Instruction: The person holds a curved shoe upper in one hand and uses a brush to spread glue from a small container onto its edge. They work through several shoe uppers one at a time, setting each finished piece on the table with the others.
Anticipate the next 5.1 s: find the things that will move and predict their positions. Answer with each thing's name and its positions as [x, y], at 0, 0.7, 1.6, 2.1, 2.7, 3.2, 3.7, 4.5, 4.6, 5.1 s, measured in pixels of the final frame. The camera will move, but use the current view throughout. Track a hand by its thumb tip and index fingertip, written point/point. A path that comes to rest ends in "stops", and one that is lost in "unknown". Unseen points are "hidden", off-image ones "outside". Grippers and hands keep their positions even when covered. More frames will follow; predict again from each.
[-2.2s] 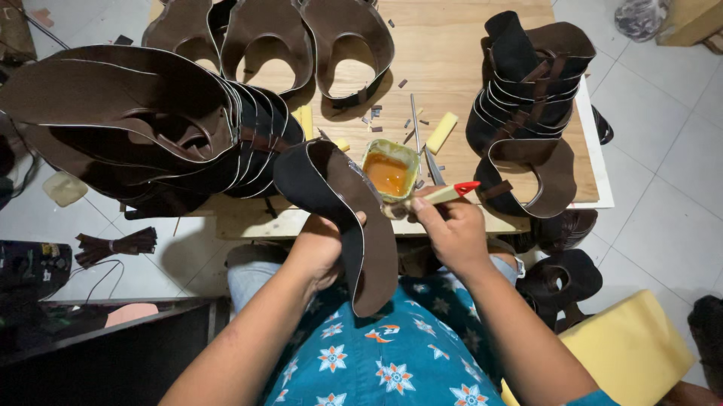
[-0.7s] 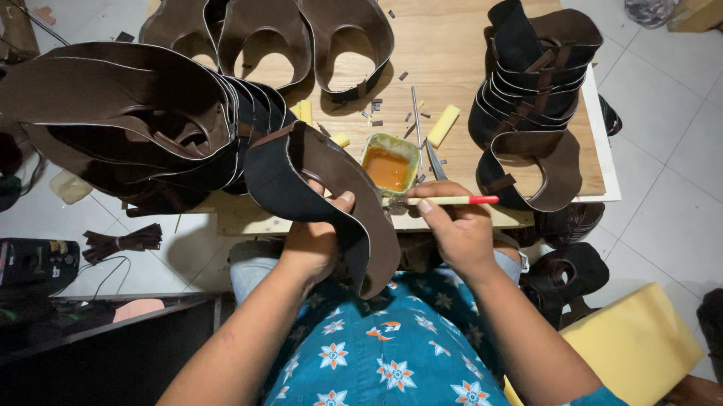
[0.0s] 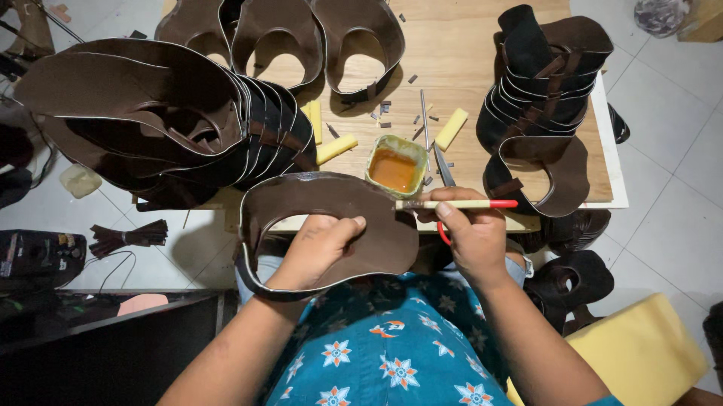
black shoe upper with brown lining: [330, 231] [315, 256] [314, 282] [331, 281] [304, 265] [322, 270] [344, 273] stops
glue brush with red-tipped handle: [456, 204] [454, 203] [445, 192] [427, 164] [456, 169] [452, 170] [450, 179] [456, 193] [458, 191] [464, 192]
left hand: [362, 222]/[352, 250] [352, 232]/[366, 237] [351, 243]/[369, 237] [321, 214]/[306, 156] [336, 221]/[350, 208] [352, 225]/[376, 221] [355, 227]/[362, 210] [365, 232]/[374, 216] [366, 234]/[375, 215] [373, 258]/[386, 254]
right hand: [444, 209]/[438, 198] [436, 206]/[430, 199] [428, 198]/[424, 184] [416, 172]/[424, 162] [437, 174]/[431, 171] [434, 177]/[429, 167] [438, 183]/[435, 175] [436, 194]/[429, 189] [439, 195]/[434, 187] [442, 194]/[441, 183]

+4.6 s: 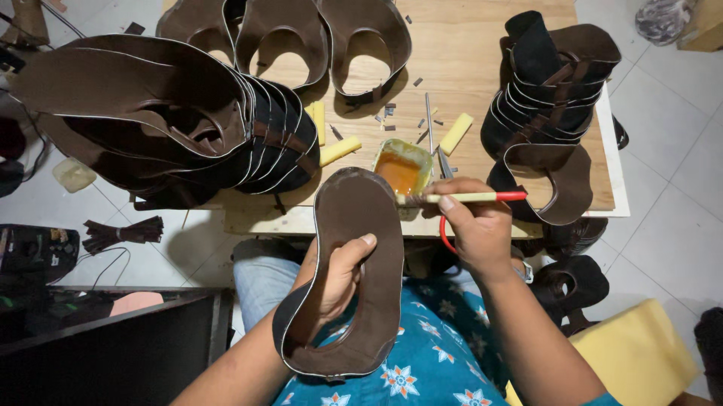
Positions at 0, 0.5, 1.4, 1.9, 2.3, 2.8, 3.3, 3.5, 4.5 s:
black shoe upper with brown lining: [345, 274] [348, 276] [344, 271] [347, 266] [347, 270] [323, 236] [333, 234] [334, 236] [341, 232]
glue brush with red-tipped handle: [463, 197] [468, 199] [447, 194] [444, 223] [438, 176] [439, 177] [448, 192] [451, 198] [437, 189]
left hand: [369, 239]/[378, 220] [377, 264]/[389, 260] [382, 267]/[384, 263] [375, 257]/[374, 254] [379, 275]/[382, 256] [337, 238]/[340, 215] [364, 239]/[371, 218] [365, 240]/[367, 221] [367, 240]/[357, 225]
right hand: [444, 201]/[440, 193] [447, 200]/[445, 189] [426, 202]/[422, 194] [424, 228]/[421, 218] [424, 183]/[426, 174] [428, 182]/[433, 171] [436, 197]/[427, 191] [432, 202]/[428, 197] [421, 195]/[418, 180]

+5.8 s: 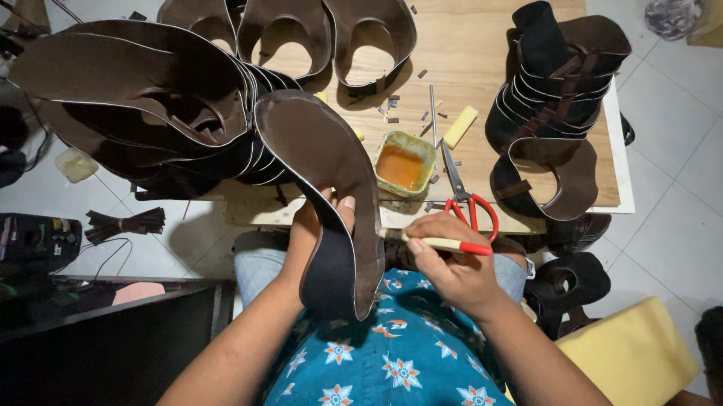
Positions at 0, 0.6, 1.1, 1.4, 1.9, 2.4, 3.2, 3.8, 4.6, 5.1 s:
black shoe upper with brown lining: [330, 203] [336, 204] [335, 227] [350, 233] [308, 202] [327, 187] [355, 166] outside outside outside
glue brush with red-tipped handle: [436, 241] [437, 229] [451, 184] [482, 166] [454, 177] stops
left hand: [349, 199]/[344, 200] [358, 211]/[350, 211] [367, 247]/[375, 224] [342, 229]/[342, 210] [331, 199]/[328, 219] [359, 181]/[356, 204] [351, 179]/[355, 168] [357, 189]/[346, 199] [358, 201]/[347, 203] [355, 190]/[344, 194]
right hand: [414, 246]/[413, 234] [414, 237]/[413, 225] [431, 191]/[430, 175] [470, 162]/[468, 157] [458, 180]/[442, 187] [384, 268]/[401, 195] [429, 237]/[402, 205] [483, 7]/[471, 24] outside [534, 59]/[548, 47]

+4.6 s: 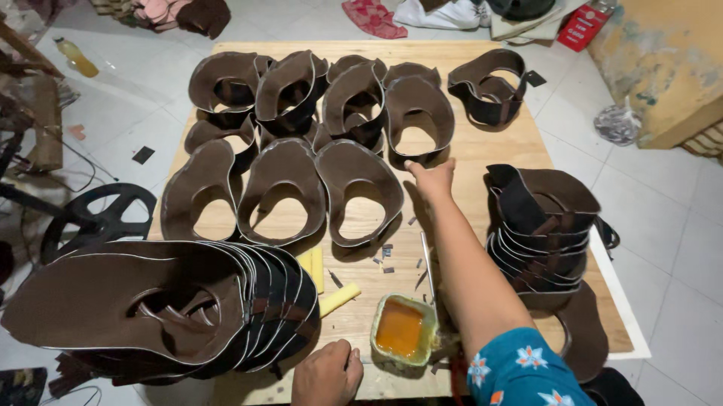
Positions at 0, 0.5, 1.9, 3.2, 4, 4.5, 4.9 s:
glue brush with red-tipped handle: [458, 337] [458, 337] [458, 337] [458, 337] [472, 331] [428, 310] [444, 336]
black shoe upper with brown lining: [556, 201] [556, 201] [550, 206] [301, 399] outside outside outside
black shoe upper with brown lining: [519, 197] [518, 198] [515, 183] [474, 238] stops
left hand: [357, 353]/[345, 356] [353, 344]/[342, 349] [337, 397]/[325, 374] outside/[323, 390] outside outside outside/[321, 395]
right hand: [403, 156]/[457, 149] [516, 222]/[526, 212] [583, 222]/[561, 198] [457, 371]/[449, 357] [476, 315]/[444, 310] [415, 316]/[423, 305] [429, 338]/[439, 330]

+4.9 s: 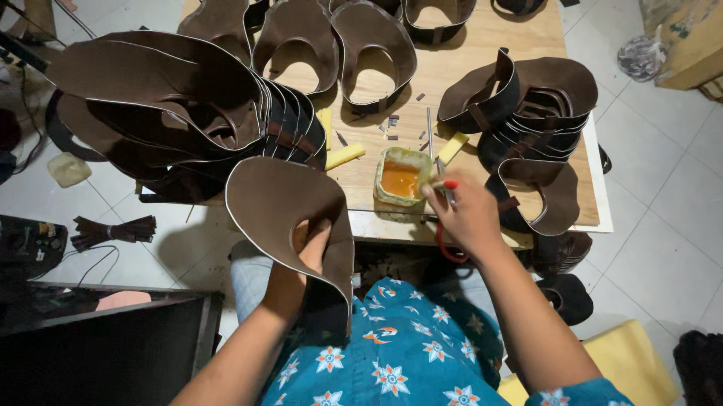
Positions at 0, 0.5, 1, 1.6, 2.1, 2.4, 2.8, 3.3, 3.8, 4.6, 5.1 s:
glue brush with red-tipped handle: [438, 184] [433, 208] [430, 220] [430, 221] [423, 229] [442, 220] [432, 217] [420, 228] [411, 229] [440, 165] [423, 213]
black shoe upper with brown lining: [299, 237] [332, 229] [334, 229] [338, 232] [330, 250] [319, 241] [310, 279] [330, 257] [337, 258] [346, 237] [350, 237]
left hand: [327, 233]/[327, 221] [361, 220]/[362, 207] [359, 221]/[363, 208] [361, 226]/[368, 217] [364, 226]/[374, 225] [365, 233]/[370, 222] [366, 238]/[375, 230] [364, 235]/[365, 221] [363, 226]/[366, 210] [339, 228]/[329, 199] [361, 230]/[359, 214]
right hand: [424, 188]/[435, 183] [406, 217]/[410, 205] [405, 229]/[407, 216] [405, 233]/[405, 225] [400, 239]/[401, 227] [416, 230]/[418, 221] [413, 222]/[410, 224] [396, 240]/[397, 237] [392, 235]/[396, 229] [425, 173]/[432, 161] [402, 229]/[400, 226]

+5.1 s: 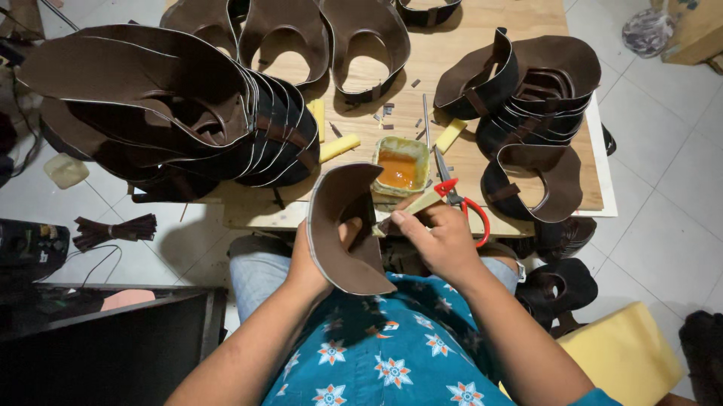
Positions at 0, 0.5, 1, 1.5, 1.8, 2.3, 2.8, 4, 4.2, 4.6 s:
glue brush with red-tipped handle: [418, 204] [436, 209] [426, 225] [416, 235] [416, 233] [425, 222] [432, 220] [417, 216] [433, 184] [426, 157]
black shoe upper with brown lining: [346, 231] [386, 250] [348, 258] [348, 267] [353, 261] [353, 273] [353, 270] [349, 262] [343, 264] [327, 245]
left hand: [356, 223]/[354, 207] [359, 215]/[363, 196] [344, 200]/[348, 185] [360, 218]/[344, 188] [356, 213]/[346, 188] [340, 221]/[349, 207] [369, 239]/[367, 227] [367, 251]/[366, 228] [370, 265]/[365, 252] [352, 241]/[343, 238]
right hand: [397, 221]/[395, 218] [402, 227]/[396, 205] [400, 238]/[398, 228] [395, 249]/[393, 241] [396, 248]/[394, 244] [405, 232]/[402, 225] [409, 230]/[406, 220] [396, 222]/[397, 205] [416, 189]/[423, 179] [410, 167]/[420, 161]

